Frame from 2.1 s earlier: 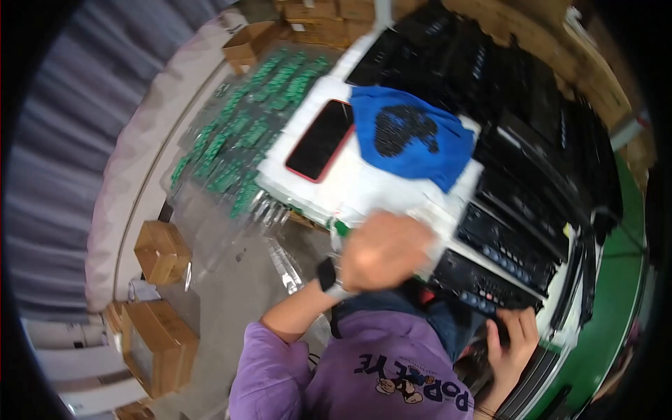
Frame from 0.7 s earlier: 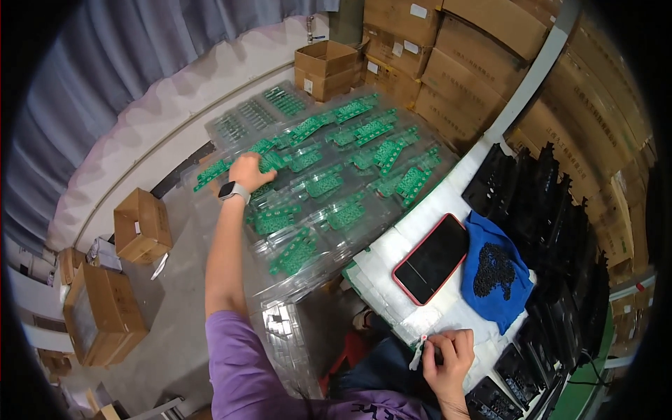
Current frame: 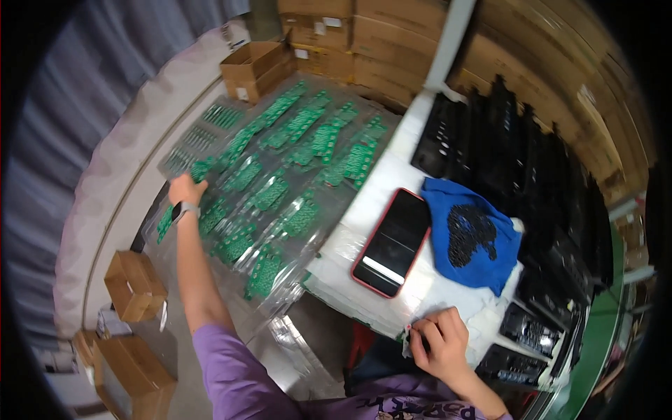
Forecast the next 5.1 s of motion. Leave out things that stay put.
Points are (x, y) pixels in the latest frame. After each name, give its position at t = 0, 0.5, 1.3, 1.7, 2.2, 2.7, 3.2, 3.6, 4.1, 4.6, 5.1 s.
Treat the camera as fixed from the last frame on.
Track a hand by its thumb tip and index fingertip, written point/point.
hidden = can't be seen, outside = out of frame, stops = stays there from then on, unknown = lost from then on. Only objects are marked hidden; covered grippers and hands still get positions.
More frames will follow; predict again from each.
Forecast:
green circuit board: hidden (346, 240) (544, 326) (531, 330) (527, 329) (535, 331) stops
green circuit board: hidden (342, 279) (514, 318) (514, 315) (516, 315) (522, 314) (542, 342) (517, 367) (518, 360) stops
left hand: (203, 183)/(188, 180) (365, 292)/(356, 226) (521, 314)/(518, 306) (521, 310)/(518, 301) (523, 311)/(519, 302) (532, 311)/(526, 303) (545, 362)/(540, 325) (496, 378)/(521, 348) (497, 374)/(513, 356) (506, 372)/(522, 348) (466, 222)/(464, 220)
right hand: (420, 331)/(422, 326) (440, 350)/(453, 333) (559, 325)/(558, 318) (545, 328)/(546, 322) (541, 331)/(548, 321) (545, 335)/(554, 325) (554, 344)/(560, 335) (530, 367)/(532, 357) (526, 373)/(535, 362) (518, 379)/(530, 367) (540, 370)/(548, 365)

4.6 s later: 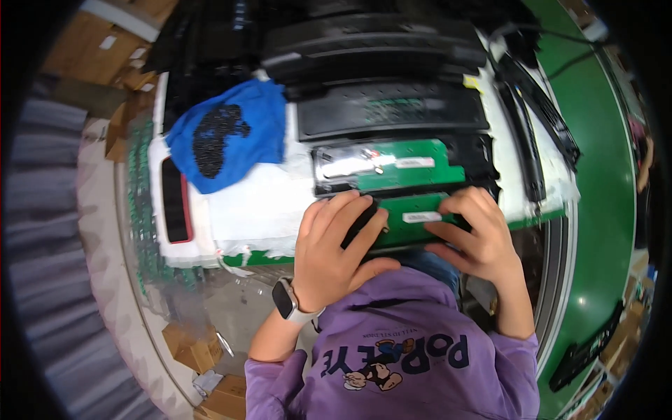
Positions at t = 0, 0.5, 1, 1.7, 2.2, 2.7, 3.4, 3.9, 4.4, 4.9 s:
black electric screwdriver: (522, 139) (522, 139) (514, 114) hidden hidden hidden (453, 31) (437, 65) (457, 42) (518, 9)
left hand: (384, 253)/(376, 211) (222, 133)/(218, 134) (204, 116)/(213, 113) (382, 100)/(393, 113) (354, 112)/(366, 110) (359, 119)/(367, 110) (365, 117)/(371, 108) (360, 113)/(366, 103) (361, 115)/(363, 104) (372, 126)/(375, 113)
right hand: (439, 249)/(440, 226) (475, 222)/(484, 209) (511, 135)/(527, 119) unknown

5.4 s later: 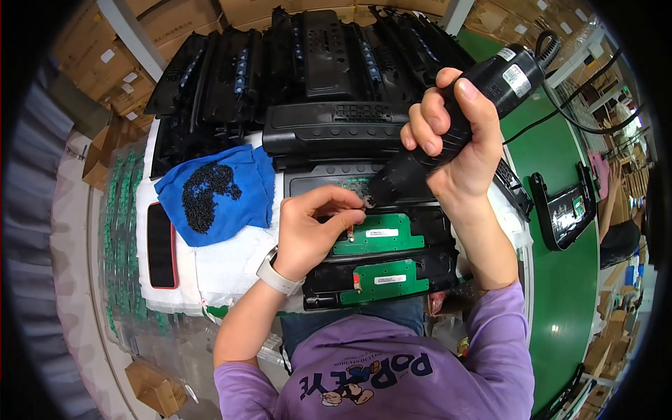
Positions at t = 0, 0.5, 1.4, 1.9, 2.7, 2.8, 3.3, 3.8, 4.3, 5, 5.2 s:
black electric screwdriver: (460, 124) (468, 152) (460, 156) (442, 160) (491, 162) (489, 162) (497, 154) (473, 163) (515, 166) (503, 178) (503, 183)
left hand: (357, 214)/(355, 202) (350, 196)/(352, 187) (361, 211)/(365, 202) (358, 204)/(366, 201) (365, 217)/(368, 206) (364, 218)/(367, 207) (343, 196)/(358, 194) (343, 193)/(356, 194) (342, 186)/(344, 187) (360, 206)/(360, 218) (362, 206)/(365, 215)
right hand: (471, 80)/(447, 81) (438, 158)/(424, 138) (404, 176)/(408, 150) (380, 196)/(389, 168) (526, 139)/(501, 121) (523, 138)/(499, 121) (473, 161)/(455, 141) (418, 186)/(428, 166) (498, 184)/(481, 154) (536, 173)/(510, 144) (535, 171)/(511, 143)

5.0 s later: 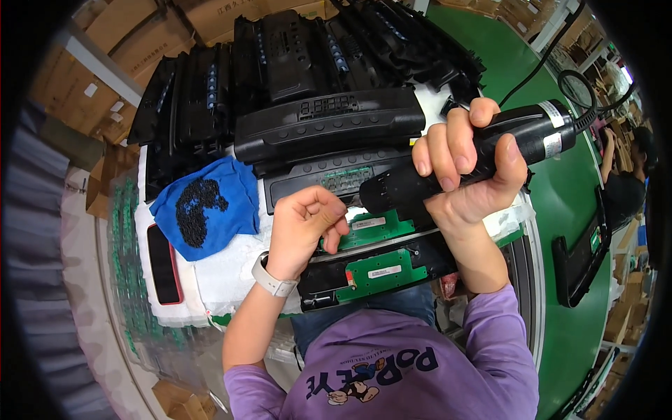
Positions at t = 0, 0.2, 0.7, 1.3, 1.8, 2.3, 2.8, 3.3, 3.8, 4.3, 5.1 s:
black electric screwdriver: (478, 152) (478, 157) (447, 151) (436, 194) (478, 157) (482, 151) (471, 222) (459, 254) (484, 197) (469, 167) (450, 195)
left hand: (340, 201)/(343, 213) (341, 201)/(347, 210) (317, 185)/(329, 180) (336, 193)/(335, 194) (348, 216)/(346, 215) (342, 201)/(349, 201) (323, 189)/(334, 188) (319, 185)/(324, 191) (338, 202)/(338, 210) (336, 200)/(345, 198) (243, 189)/(225, 179)
right hand: (516, 140)/(481, 113) (514, 138)/(481, 111) (393, 196)/(393, 163) (379, 233)/(388, 208) (518, 127)/(485, 107) (507, 158)/(463, 133) (421, 267)/(421, 218) (393, 266)/(409, 252) (471, 221)/(448, 177) (521, 145)/(490, 108) (393, 222)/(393, 186)

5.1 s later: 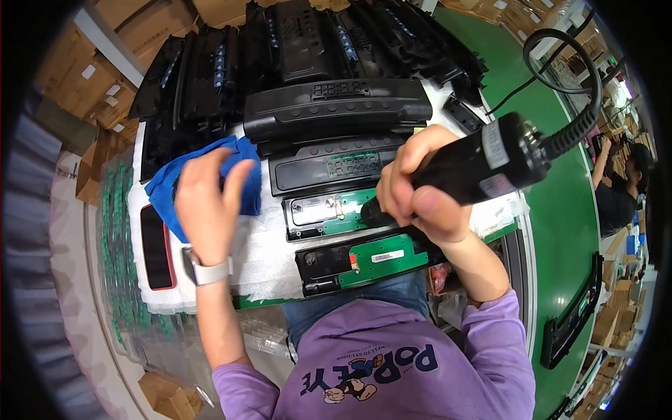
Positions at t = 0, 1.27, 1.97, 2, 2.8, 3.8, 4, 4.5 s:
black electric screwdriver: (462, 171) (481, 183) (475, 165) (474, 164) (458, 177) (425, 254) (431, 221) (444, 186)
left hand: (245, 169)/(227, 158) (263, 178)/(272, 184) (320, 219)/(319, 212) (320, 219)/(320, 212) (323, 224)/(324, 218) (293, 195)/(300, 193) (296, 197)/(299, 190) (308, 209)/(312, 217)
right hand: (408, 195)/(407, 161) (434, 221)/(419, 166) (529, 162)/(481, 113) (528, 160)/(480, 112) (513, 185)/(457, 132) (358, 271)/(373, 247) (371, 254)/(373, 218) (508, 185)/(460, 130)

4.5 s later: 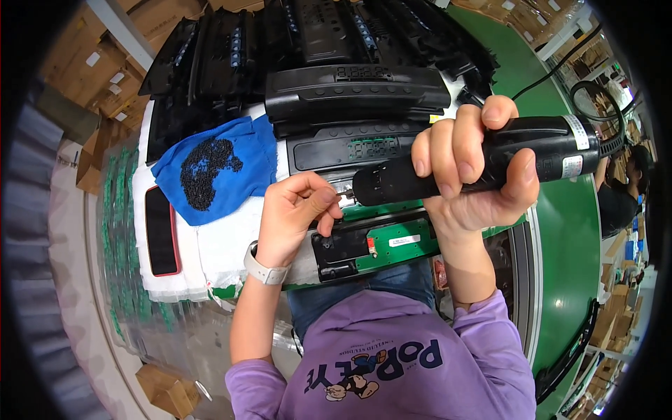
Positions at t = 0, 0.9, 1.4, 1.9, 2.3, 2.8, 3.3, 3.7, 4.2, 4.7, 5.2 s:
black electric screwdriver: (483, 160) (460, 155) (465, 158) (475, 156) (467, 152) (419, 190) (402, 205) (479, 163) (473, 158) (467, 161) (477, 164)
left hand: (332, 188)/(335, 197) (302, 170)/(325, 180) (339, 199)/(342, 192) (337, 201)/(345, 200) (306, 178)/(315, 165) (283, 168)/(296, 165) (314, 178)/(315, 174) (323, 186)/(327, 193) (339, 204)/(339, 205) (336, 201)/(335, 200) (335, 207)/(342, 187)
right hand: (539, 161)/(498, 109) (493, 133)/(452, 104) (497, 148)/(453, 114) (525, 129)/(490, 97) (467, 142)/(439, 111) (342, 218)/(356, 177) (328, 238)/(349, 208) (539, 152)/(499, 114) (516, 143)/(478, 110) (523, 141)/(483, 109) (527, 138)/(499, 112)

